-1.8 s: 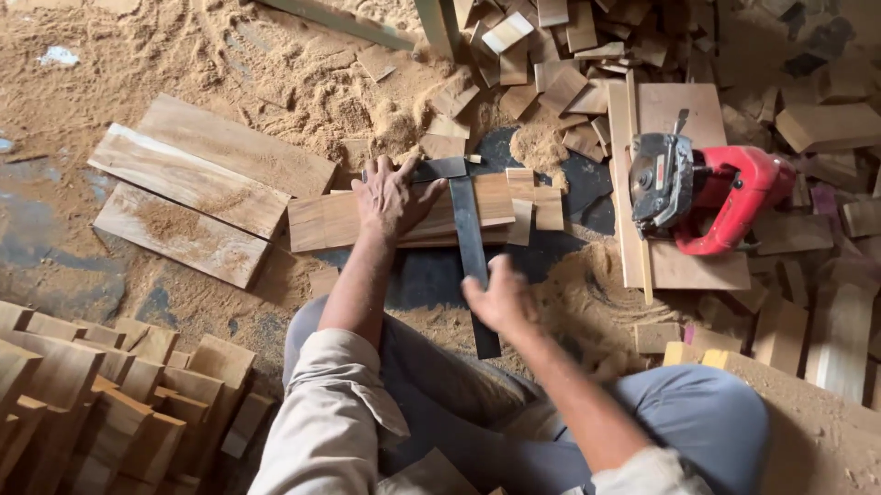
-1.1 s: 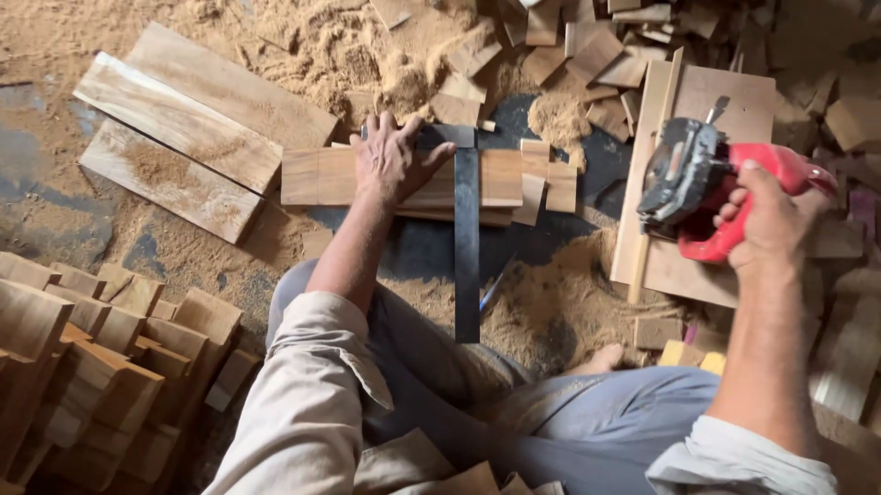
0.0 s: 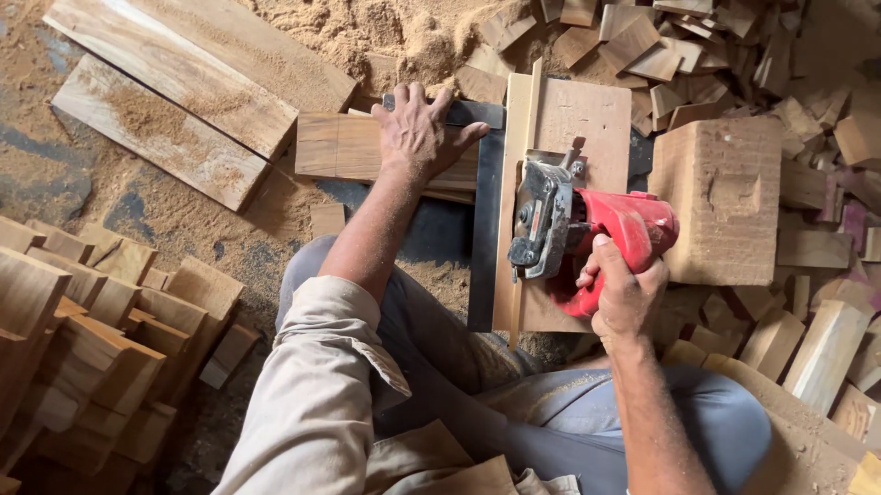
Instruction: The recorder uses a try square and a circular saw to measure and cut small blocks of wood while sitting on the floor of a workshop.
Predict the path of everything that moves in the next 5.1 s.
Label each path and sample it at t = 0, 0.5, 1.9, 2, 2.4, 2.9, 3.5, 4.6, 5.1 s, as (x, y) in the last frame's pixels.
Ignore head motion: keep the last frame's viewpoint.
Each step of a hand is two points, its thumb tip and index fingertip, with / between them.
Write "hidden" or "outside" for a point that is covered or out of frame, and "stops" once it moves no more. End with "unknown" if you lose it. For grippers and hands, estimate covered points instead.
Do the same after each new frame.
red circular saw with plywood base: (578, 220) (580, 214) (569, 190) (568, 185) (565, 172) (561, 158) (569, 99) (753, 185) (753, 185)
brown wooden plank with notched ends: (417, 151) (416, 149) (405, 154) (404, 153) (403, 152) (399, 152) (400, 145) (413, 155) (418, 154)
small thin wooden offcut: hidden hidden hidden hidden hidden hidden hidden (540, 155) outside
left hand: (486, 129)/(448, 88) (487, 131)/(447, 89) (478, 132)/(439, 97) (477, 131)/(439, 101) (475, 132)/(437, 105) (474, 132)/(436, 103) (474, 132)/(435, 103) (474, 127)/(435, 95) (481, 127)/(445, 86)
right hand: (602, 238)/(600, 235) (606, 232)/(603, 230) (599, 204)/(599, 204) (599, 199)/(599, 196) (600, 177)/(600, 175) (596, 157)/(606, 144) (607, 87)/(605, 94) (572, 191)/(604, 135) (587, 92)/(680, 29)

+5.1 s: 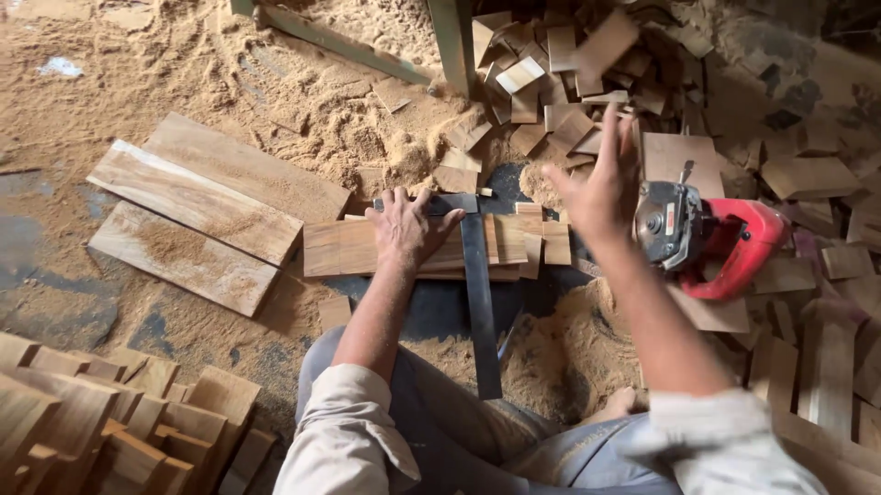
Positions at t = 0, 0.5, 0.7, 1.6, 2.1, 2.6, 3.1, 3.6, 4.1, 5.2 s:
red circular saw with plywood base: (699, 234) (699, 234) (699, 234) (699, 234) (699, 234) (699, 234) (699, 234) (689, 234) (556, 281) (523, 273)
dark metal try square: (476, 278) (485, 253) (526, 222) (522, 234) (512, 239) (464, 271) (459, 265) (462, 271) stops
brown wooden plank with notched ends: (413, 245) (418, 234) (402, 226) (411, 233) (398, 233) (407, 248) (407, 232) (405, 237) (400, 233) (388, 237)
left hand: (463, 215)/(428, 186) (429, 234)/(431, 195) (407, 256)/(416, 204) (422, 271)/(423, 203) (408, 268)/(412, 195) (443, 228)/(409, 185) (447, 213)/(419, 177) (449, 219)/(417, 182) (446, 216)/(417, 177) (439, 212)/(412, 180)
right hand: (543, 176)/(602, 121) (478, 304)/(484, 308) (508, 275)/(513, 280) (505, 280)/(511, 285) (496, 290)/(503, 290) (455, 320)/(465, 322) (730, 227)/(773, 217) (717, 219)/(721, 211) (586, 288)/(590, 271) (556, 285)/(554, 282)

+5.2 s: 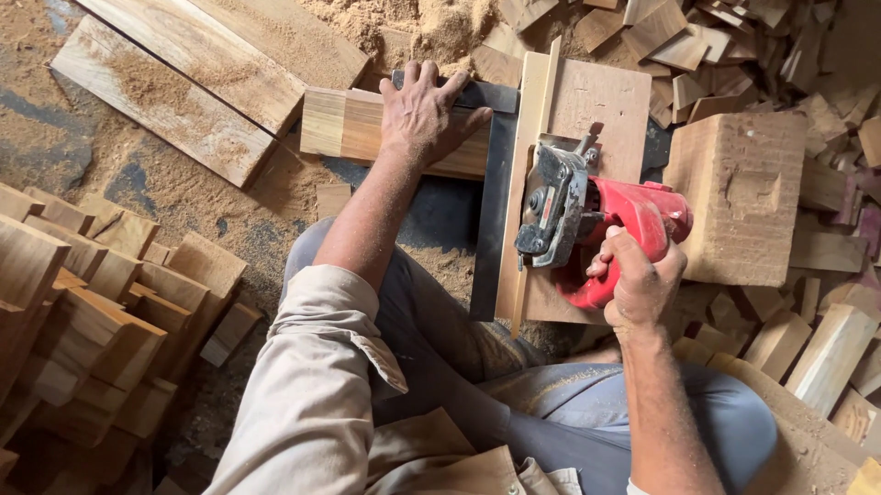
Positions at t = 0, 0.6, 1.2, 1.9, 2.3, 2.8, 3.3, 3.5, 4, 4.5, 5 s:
red circular saw with plywood base: (585, 209) (584, 204) (578, 195) (577, 168) (574, 152) (570, 136) (578, 82) (630, 90) (778, 203) (823, 198) (823, 198)
dark metal try square: (494, 193) (495, 194) (492, 194) (489, 193) (486, 193) (484, 192) (484, 189) (487, 186) (488, 192) (498, 189) (523, 181)
brown wooden plank with notched ends: (424, 135) (422, 136) (419, 138) (412, 139) (406, 136) (399, 134) (400, 130) (407, 134) (425, 133) (441, 137) (448, 147)
left hand: (491, 116)/(465, 68) (488, 116)/(461, 74) (484, 116)/(459, 73) (480, 117)/(454, 81) (476, 115)/(452, 81) (475, 110)/(450, 78) (471, 105)/(446, 72) (473, 106)/(446, 75) (485, 110)/(461, 71) (494, 110)/(465, 76) (493, 134)/(476, 76)
right hand: (615, 229)/(613, 225) (616, 225)/(614, 221) (617, 214)/(617, 209) (621, 181)/(619, 172) (620, 158)/(622, 149) (618, 135)/(620, 125) (623, 71)/(618, 69) (691, 74)/(687, 61) (830, 200)/(837, 186) (743, 175)/(778, 167) (505, 231)/(508, 235)

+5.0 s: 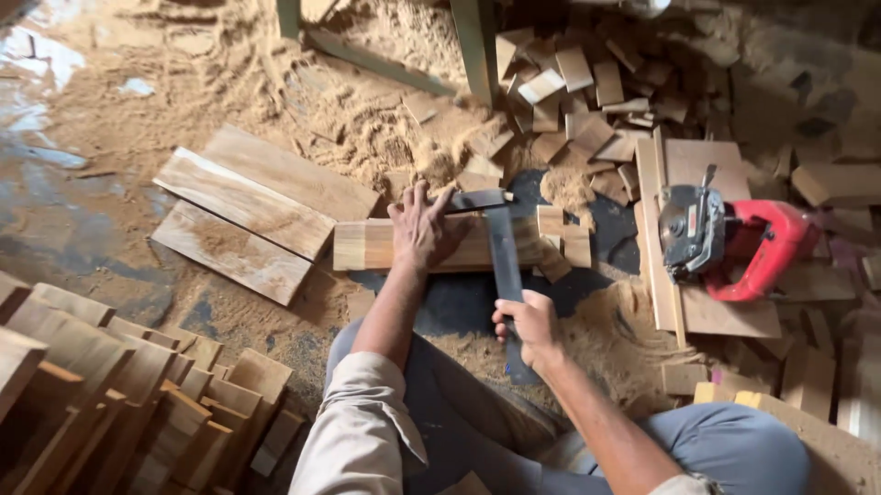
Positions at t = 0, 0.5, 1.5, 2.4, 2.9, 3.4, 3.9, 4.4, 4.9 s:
red circular saw with plywood base: (719, 239) (719, 239) (719, 239) (738, 231) (618, 266) (550, 274) (544, 268) (544, 264) (542, 261)
dark metal try square: (504, 258) (660, 222) (498, 260) (488, 270) stops
brown wooden plank with notched ends: (438, 243) (410, 240) (438, 234) (431, 234) (426, 233) (422, 233) stops
left hand: (471, 226)/(449, 188) (423, 243)/(441, 213) (481, 206)/(457, 173) (479, 206)/(446, 183) (472, 200)/(440, 184) stops
right hand: (497, 303)/(501, 306) (607, 285)/(615, 292) (485, 296)/(494, 303) (787, 221)/(794, 218) (657, 271)/(666, 253) (582, 284)/(582, 285) (581, 274)/(580, 273) stops

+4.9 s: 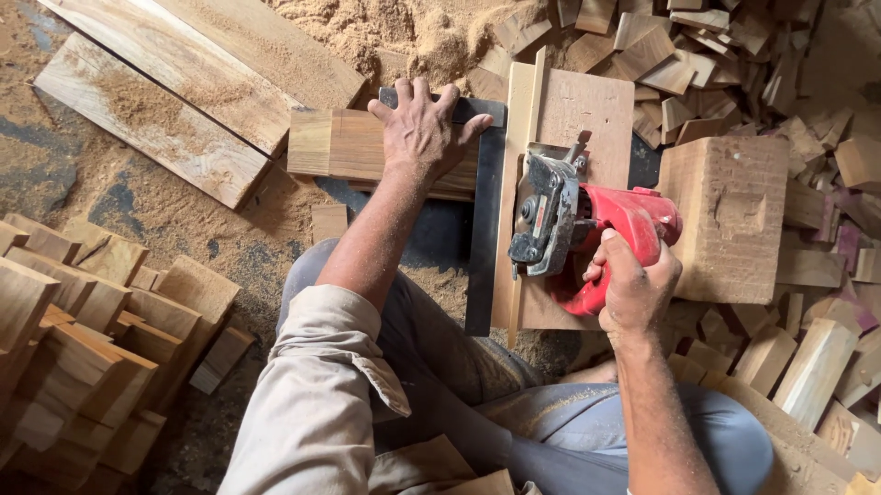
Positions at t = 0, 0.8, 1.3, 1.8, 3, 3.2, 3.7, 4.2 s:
red circular saw with plywood base: (578, 220) (576, 220) (574, 213) (573, 199) (567, 145) (569, 126) (691, 189) (742, 224)
right hand: (610, 233)/(606, 231) (605, 237)/(602, 234) (604, 225)/(602, 220) (604, 210)/(603, 204) (604, 139)/(607, 132) (605, 118)/(605, 109) (755, 186)/(749, 176) (787, 226)/(794, 216)

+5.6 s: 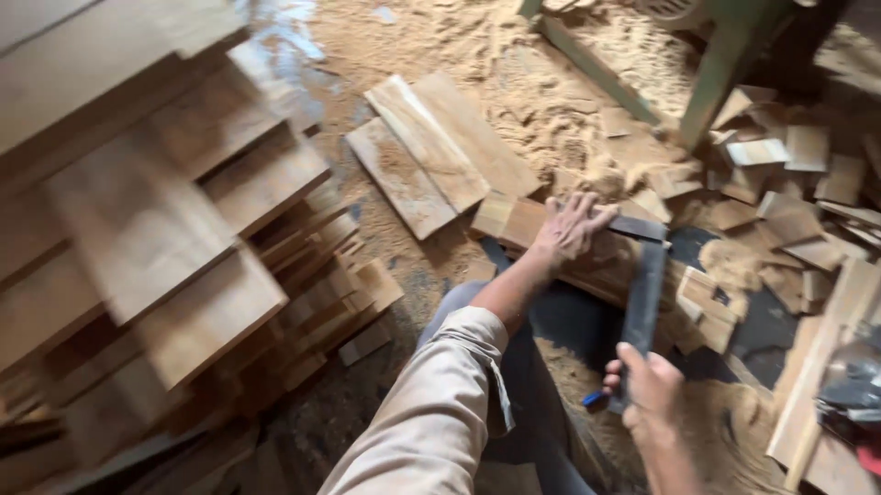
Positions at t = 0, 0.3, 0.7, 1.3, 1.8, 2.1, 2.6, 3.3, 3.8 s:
red circular saw with plywood base: (851, 399) (851, 399) (851, 399) (851, 399) (851, 399) (851, 399) (851, 399) (851, 399) outside
dark metal try square: (644, 296) (737, 306) (800, 305) (745, 260) (748, 281) (739, 298) (680, 325) (626, 326) (624, 332)
brown wooden plank with notched ends: (567, 245) (561, 240) (656, 143) (348, 211) (133, 146) (102, 95) hidden hidden hidden
left hand: (596, 234)/(611, 210) (555, 245)/(581, 210) (631, 226)/(593, 143) (345, 344)/(267, 170) (147, 249)/(34, 100) (171, 230)/(70, 139) (622, 287)/(620, 236) (635, 266)/(610, 232) (640, 272)/(626, 236)
right hand: (623, 347)/(624, 356) (682, 352)/(683, 360) (714, 337)/(719, 349) (688, 310)/(688, 318) (692, 323)/(693, 331) (684, 343)/(689, 349) (628, 370)/(631, 380) (618, 375)/(633, 382) outside

